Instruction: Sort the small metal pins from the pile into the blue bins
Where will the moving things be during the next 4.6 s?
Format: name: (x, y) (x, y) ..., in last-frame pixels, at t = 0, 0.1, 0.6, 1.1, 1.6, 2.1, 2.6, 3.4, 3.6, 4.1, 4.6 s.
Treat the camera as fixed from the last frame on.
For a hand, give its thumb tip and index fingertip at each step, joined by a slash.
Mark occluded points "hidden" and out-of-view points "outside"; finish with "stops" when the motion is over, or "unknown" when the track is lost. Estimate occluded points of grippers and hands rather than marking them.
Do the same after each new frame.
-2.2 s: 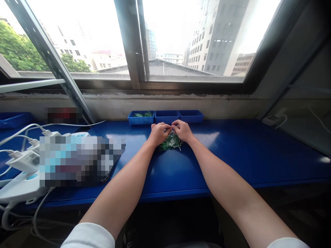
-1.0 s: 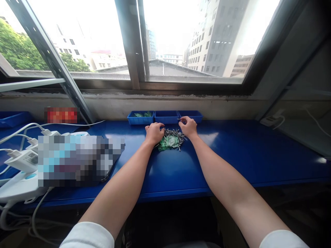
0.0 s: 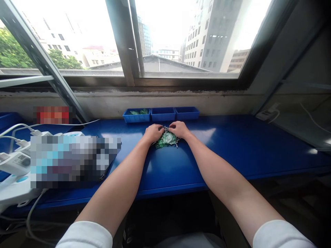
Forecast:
small metal pin: hidden hidden hidden (167, 124) (167, 123) (167, 123) (176, 114) hidden hidden hidden hidden
left hand: (164, 129)/(164, 127) (164, 129)/(164, 127) (164, 128)/(164, 125) (166, 126)/(168, 125) (168, 127)/(169, 123) (164, 124)/(165, 125) (162, 124)/(161, 120) (164, 130)/(162, 127) (164, 129)/(162, 128) (165, 125)/(165, 121) (164, 125)/(165, 126)
right hand: (169, 129)/(169, 129) (170, 129)/(168, 129) (170, 127)/(168, 127) (168, 125)/(167, 121) (167, 124)/(171, 117) (168, 120)/(169, 124) (175, 118)/(175, 114) (167, 130)/(169, 129) (168, 129)/(169, 129) (167, 123)/(166, 124) (166, 123)/(166, 123)

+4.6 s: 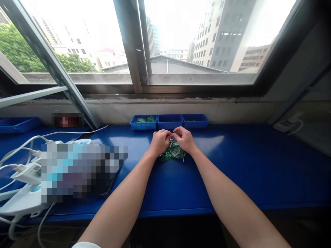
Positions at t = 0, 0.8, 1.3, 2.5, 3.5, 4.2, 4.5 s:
small metal pin: (171, 134) (157, 129) (161, 117) hidden hidden hidden hidden
left hand: (170, 135)/(172, 136) (156, 130)/(157, 132) (161, 118)/(160, 120) (172, 140)/(172, 138) (173, 140)/(171, 138) (169, 133)/(171, 136) (169, 132)/(170, 131)
right hand: (174, 135)/(173, 134) (178, 137)/(177, 135) (176, 138)/(176, 137) (175, 139)/(174, 139) (175, 137)/(174, 140) (174, 131)/(174, 134) (178, 128)/(176, 132)

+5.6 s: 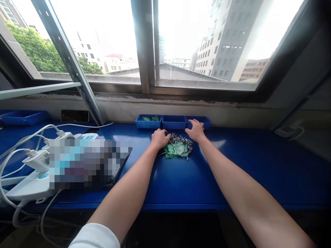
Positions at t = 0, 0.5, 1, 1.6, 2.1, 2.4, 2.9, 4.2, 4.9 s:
small metal pin: hidden hidden hidden (177, 131) (178, 133) (186, 127) hidden hidden hidden
left hand: (170, 134)/(167, 134) (174, 136)/(171, 137) (174, 136)/(171, 136) (177, 134)/(178, 135) (174, 133)/(176, 134) (171, 128)/(170, 129) (169, 127)/(169, 130) (176, 134)/(179, 132) (175, 133)/(179, 134)
right hand: (187, 130)/(188, 121) (178, 137)/(178, 138) (178, 135)/(178, 137) (178, 129)/(180, 132) (181, 129)/(180, 134) (188, 129)/(186, 129) (191, 130)/(193, 122) (179, 129)/(180, 139) (180, 128)/(183, 139)

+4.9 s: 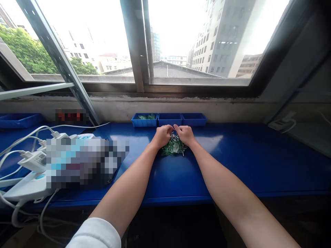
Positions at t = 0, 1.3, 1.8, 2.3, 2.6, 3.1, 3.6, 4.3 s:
right hand: (174, 125)/(178, 135) (185, 127)/(189, 116) (176, 134)/(177, 133) (176, 134)/(176, 136) (177, 134)/(178, 132) (175, 134)/(177, 135) (175, 124)/(181, 120) (173, 124)/(175, 127)

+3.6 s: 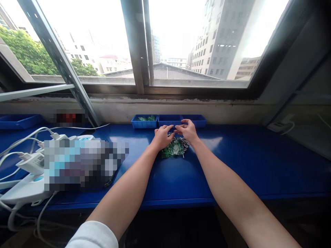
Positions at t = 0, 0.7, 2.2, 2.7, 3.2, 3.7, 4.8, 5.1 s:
small metal pin: hidden hidden hidden hidden hidden hidden (171, 129) (180, 120)
left hand: (175, 133)/(174, 126) (170, 130)/(171, 130) (168, 134)/(167, 134) (168, 134)/(168, 136) (168, 134)/(168, 136) (168, 135)/(168, 136) (169, 130)/(171, 130) (166, 130)/(163, 124)
right hand: (176, 126)/(181, 122) (173, 126)/(175, 128) (176, 135)/(176, 134) (174, 135)/(175, 137) (170, 136)/(175, 138) (172, 136)/(174, 138) (173, 130)/(172, 129) (179, 126)/(180, 121)

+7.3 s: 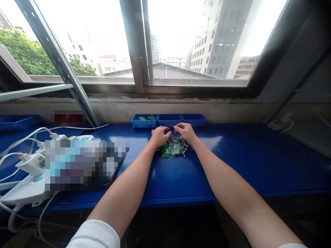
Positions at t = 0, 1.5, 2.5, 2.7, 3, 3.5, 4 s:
left hand: (171, 132)/(170, 130) (163, 128)/(164, 127) (169, 134)/(172, 132) (169, 134)/(173, 133) (169, 134)/(173, 135) (169, 132)/(171, 130) (172, 131)/(173, 130)
right hand: (174, 127)/(175, 129) (184, 127)/(186, 118) (176, 134)/(175, 135) (176, 134)/(176, 135) (176, 134)/(176, 135) (176, 132)/(176, 134) (173, 128)/(173, 130)

